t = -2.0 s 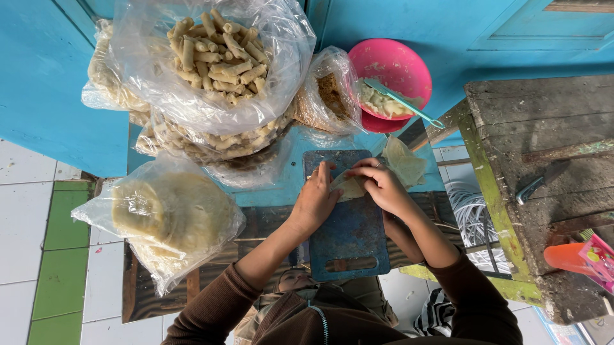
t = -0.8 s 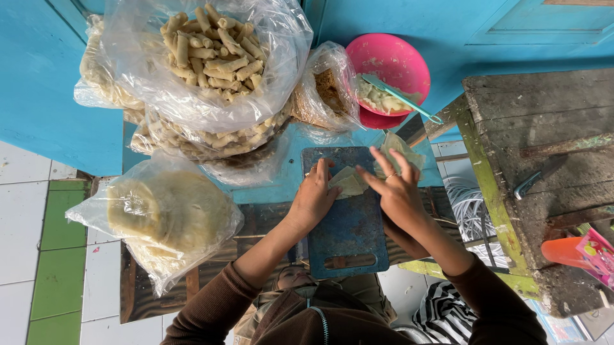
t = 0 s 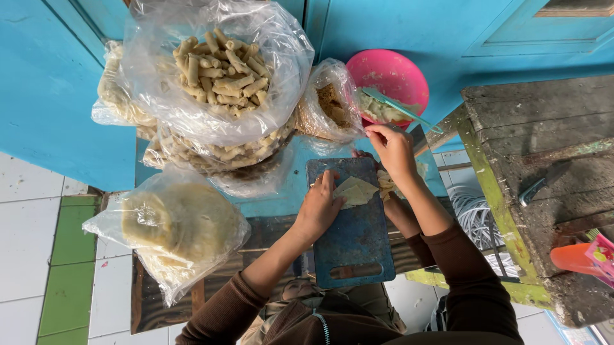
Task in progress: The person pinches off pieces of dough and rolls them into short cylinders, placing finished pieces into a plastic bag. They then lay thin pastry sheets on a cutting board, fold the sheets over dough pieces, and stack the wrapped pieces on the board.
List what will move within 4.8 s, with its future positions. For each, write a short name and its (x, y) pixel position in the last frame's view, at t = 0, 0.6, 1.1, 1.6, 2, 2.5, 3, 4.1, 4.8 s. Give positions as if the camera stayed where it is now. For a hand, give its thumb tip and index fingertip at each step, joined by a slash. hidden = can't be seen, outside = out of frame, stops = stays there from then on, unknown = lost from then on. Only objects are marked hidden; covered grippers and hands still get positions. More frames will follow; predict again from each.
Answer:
small metal spoon: (353, 127) (355, 128) (375, 195) (373, 196) (373, 195) (362, 137) hidden hidden hidden
left hand: (343, 199)/(335, 176) (343, 198)/(334, 176) (351, 200)/(332, 172) (352, 198)/(333, 171) (352, 202)/(333, 172) (342, 205)/(333, 174) (347, 209)/(341, 178) (342, 211)/(344, 187) (340, 212)/(345, 191)
right hand: (365, 125)/(365, 120) (376, 136)/(371, 131) (400, 206)/(396, 202) (400, 199)/(398, 192) (399, 198)/(395, 193) (390, 148)/(386, 143) (373, 182)/(376, 170) (361, 190)/(367, 179) (353, 215)/(351, 199)

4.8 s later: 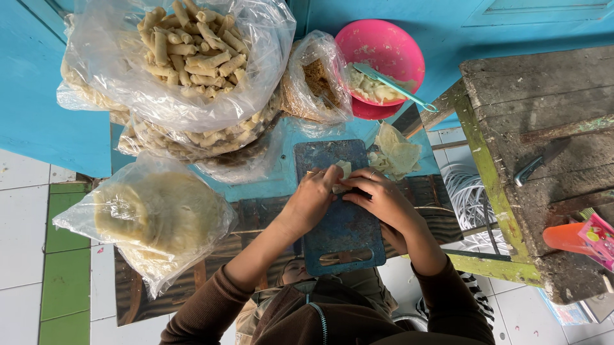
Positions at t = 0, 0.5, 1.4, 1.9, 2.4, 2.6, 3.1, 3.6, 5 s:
thin pastry wrapper: (342, 176) (339, 168) (341, 170) (343, 172) (344, 172) (345, 174) (343, 166) (355, 89) hidden
clear plastic bag of pastry sheets: (154, 218) (154, 218) (154, 218) (154, 218) (154, 218) (154, 218) (154, 218) (154, 218) (209, 221)
left hand: (332, 196)/(336, 174) (335, 173)/(332, 169) (335, 179)/(332, 175) (337, 176)/(333, 174) (341, 171)/(335, 169) (342, 174)/(335, 170) (338, 153)/(325, 144) (301, 219)/(291, 209) (155, 246)/(180, 216)
right hand: (346, 199)/(343, 182) (345, 180)/(343, 174) (350, 180)/(351, 175) (347, 182)/(351, 174) (354, 174)/(355, 170) (352, 178)/(355, 171) (357, 176)/(352, 162) (370, 105)/(378, 96) (280, 192)/(274, 184)

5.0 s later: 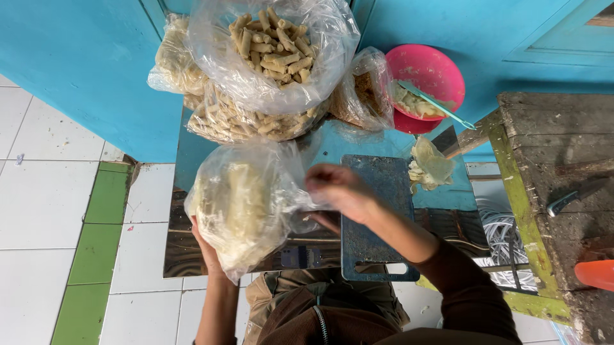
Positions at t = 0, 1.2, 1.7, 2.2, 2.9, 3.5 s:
left hand: (191, 222)/(214, 201) (181, 193)/(185, 199) (178, 203)/(182, 207) (172, 206)/(174, 208) (181, 196)/(184, 197) (168, 210)/(172, 209)
right hand: (312, 189)/(307, 181) (307, 201)/(291, 201) (275, 168)/(269, 158) (255, 176)/(232, 150) (245, 181)/(221, 166) (223, 195)/(218, 167)

